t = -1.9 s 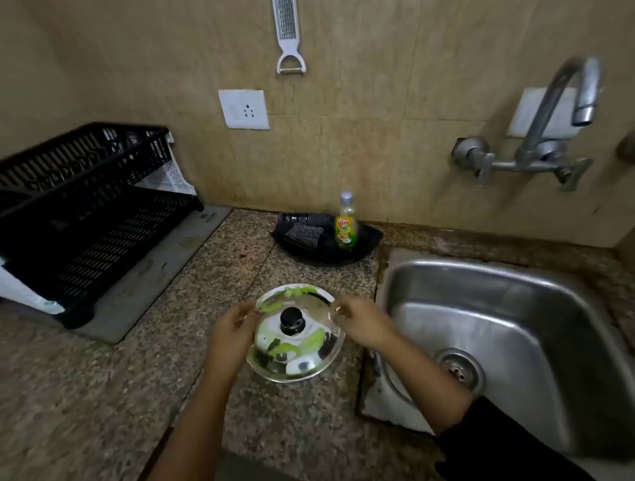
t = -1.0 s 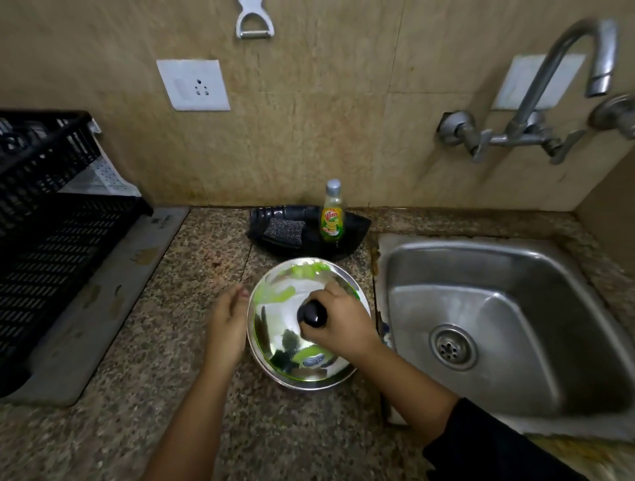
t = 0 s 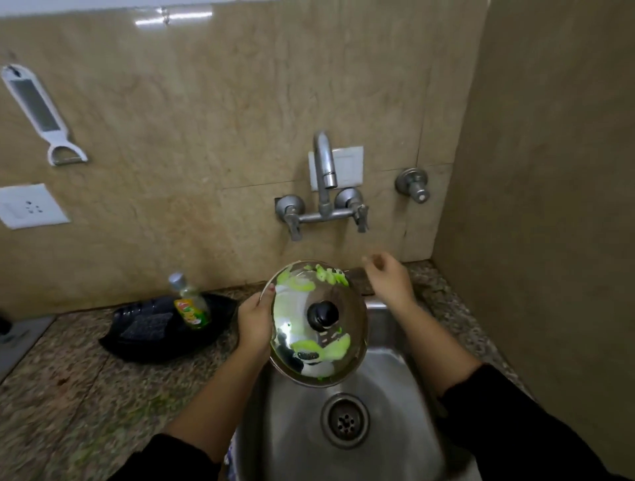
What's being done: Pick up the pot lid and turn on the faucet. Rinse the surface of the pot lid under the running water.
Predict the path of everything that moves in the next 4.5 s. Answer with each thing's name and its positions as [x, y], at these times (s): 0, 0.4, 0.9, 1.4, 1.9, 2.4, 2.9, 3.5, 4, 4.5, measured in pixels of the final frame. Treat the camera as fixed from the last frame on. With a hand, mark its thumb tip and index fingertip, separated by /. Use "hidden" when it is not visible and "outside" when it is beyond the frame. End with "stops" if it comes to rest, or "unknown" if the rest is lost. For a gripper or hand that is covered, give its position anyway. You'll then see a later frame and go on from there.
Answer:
steel pot lid with black knob: [319, 323] [329, 313] [336, 317] [337, 314] [335, 319] [332, 320] [330, 316] [307, 308] [310, 310] [318, 309]
left hand: [272, 287]/[282, 301] [289, 273]/[296, 285] [295, 276]/[304, 286] [299, 273]/[309, 284] [299, 276]/[308, 286] [298, 275]/[303, 288] [298, 271]/[306, 285] [263, 294]/[274, 304] [268, 292]/[278, 301] [275, 290]/[287, 302]
right hand: [363, 258]/[364, 258] [357, 208]/[358, 225] [361, 206]/[354, 223] [329, 281]/[343, 259] [310, 289]/[316, 262] [320, 259]/[318, 262] [322, 257]/[321, 260] [327, 335]/[322, 301] [340, 308]/[339, 280] [324, 333]/[310, 310]

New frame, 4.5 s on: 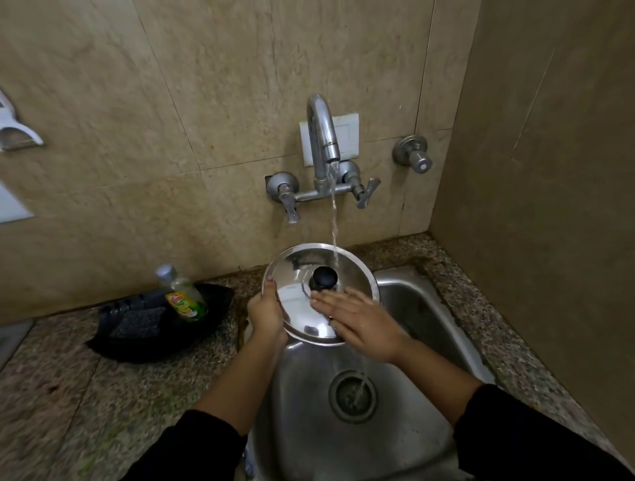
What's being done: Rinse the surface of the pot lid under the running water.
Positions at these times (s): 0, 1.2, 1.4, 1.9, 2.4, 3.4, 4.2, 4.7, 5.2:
steel pot lid with black knob: [320, 294] [337, 299] [343, 306] [331, 296] [334, 299] [322, 304] [333, 315] [330, 312] [330, 308]
left hand: [272, 278]/[287, 289] [285, 264]/[302, 279] [292, 266]/[308, 277] [275, 277]/[292, 284] [285, 259]/[296, 273] [263, 281]/[286, 292] [278, 296]/[294, 302] [287, 293]/[294, 297] [279, 284]/[294, 295]
right hand: [330, 319]/[313, 296] [339, 256]/[337, 245] [305, 272]/[295, 262] [355, 241]/[350, 251] [330, 242]/[324, 235] [319, 321]/[298, 311] [326, 276]/[334, 250] [345, 302]/[347, 268] [344, 300]/[342, 266]

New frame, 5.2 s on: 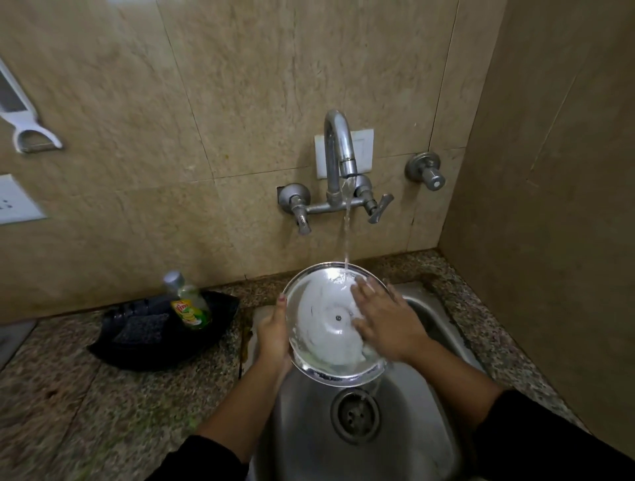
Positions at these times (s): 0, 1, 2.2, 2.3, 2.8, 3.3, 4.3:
steel pot lid with black knob: [339, 323] [337, 317] [351, 337] [350, 332] [348, 339] [351, 344] [349, 331]
left hand: [288, 296]/[302, 308] [303, 299]/[304, 296] [322, 294]/[325, 292] [321, 291]/[324, 290] [326, 298]/[329, 294] [329, 303]/[329, 299] [296, 310]/[311, 318]
right hand: [354, 316]/[352, 281] [359, 258]/[356, 263] [318, 274]/[317, 274] [317, 271]/[317, 271] [320, 275]/[317, 275] [322, 283]/[321, 282] [320, 363]/[308, 330]

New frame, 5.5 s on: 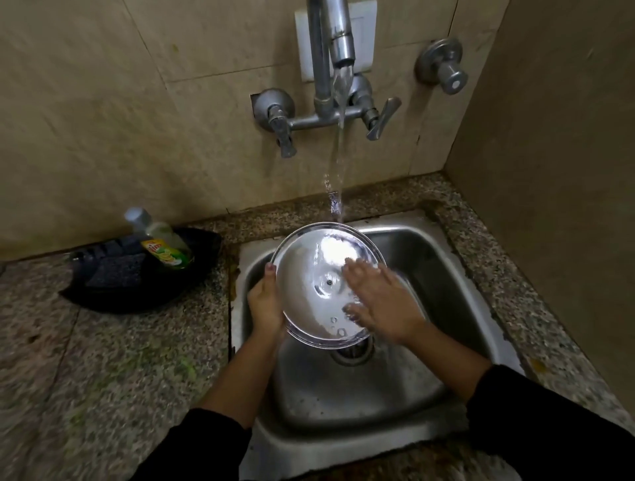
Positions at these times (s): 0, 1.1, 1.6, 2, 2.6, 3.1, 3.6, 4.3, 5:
steel pot lid with black knob: [329, 286] [342, 292] [337, 278] [344, 288] [341, 281] [341, 272] [345, 283] [310, 262] [358, 289]
left hand: [271, 264]/[289, 269] [309, 264]/[308, 261] [300, 255]/[302, 255] [318, 249]/[320, 247] [305, 246]/[308, 246] [308, 251]/[313, 246] [303, 234]/[315, 243] [245, 245]/[268, 249] [302, 256]/[316, 264]
right hand: [347, 304]/[345, 265] [317, 233]/[320, 238] [332, 211]/[338, 221] [318, 225]/[328, 227] [338, 215]/[343, 216] [347, 208]/[345, 212] [333, 215]/[336, 219] [386, 278]/[368, 245] [381, 238]/[381, 253]

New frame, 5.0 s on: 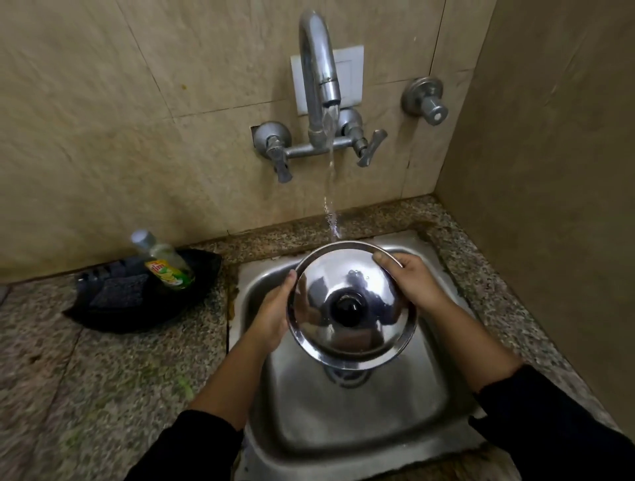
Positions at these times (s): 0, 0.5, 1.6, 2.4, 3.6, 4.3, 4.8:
steel pot lid with black knob: [351, 305] [343, 295] [337, 242] [335, 254] [326, 267] [328, 267] [330, 288]
left hand: [298, 274]/[312, 282] [301, 251]/[312, 262] [283, 223]/[298, 234] [296, 230]/[303, 243] [285, 232]/[296, 237] [297, 258]/[306, 261] [281, 254]/[301, 263]
right hand: [373, 256]/[373, 270] [310, 233]/[316, 234] [387, 212]/[382, 227] [385, 213]/[378, 238] [331, 197]/[349, 216] [364, 255]/[356, 248] [339, 246]/[346, 239]

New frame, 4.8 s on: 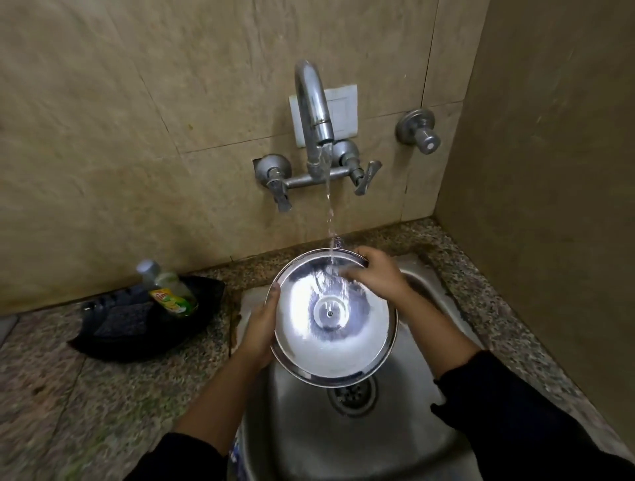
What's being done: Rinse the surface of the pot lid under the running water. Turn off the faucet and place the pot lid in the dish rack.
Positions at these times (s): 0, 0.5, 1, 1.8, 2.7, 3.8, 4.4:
steel pot lid with black knob: [331, 316] [368, 292] [316, 282] [311, 271] [318, 275] [316, 291] outside
left hand: [282, 283]/[302, 291] [324, 256]/[334, 269] [269, 262]/[278, 271] [263, 269]/[274, 263] [274, 250]/[282, 253] [249, 325]/[256, 317] outside
right hand: [339, 274]/[345, 267] [388, 245]/[392, 231] [348, 317]/[335, 297] [353, 243]/[349, 251] [357, 178]/[366, 171] [357, 274]/[351, 262] outside

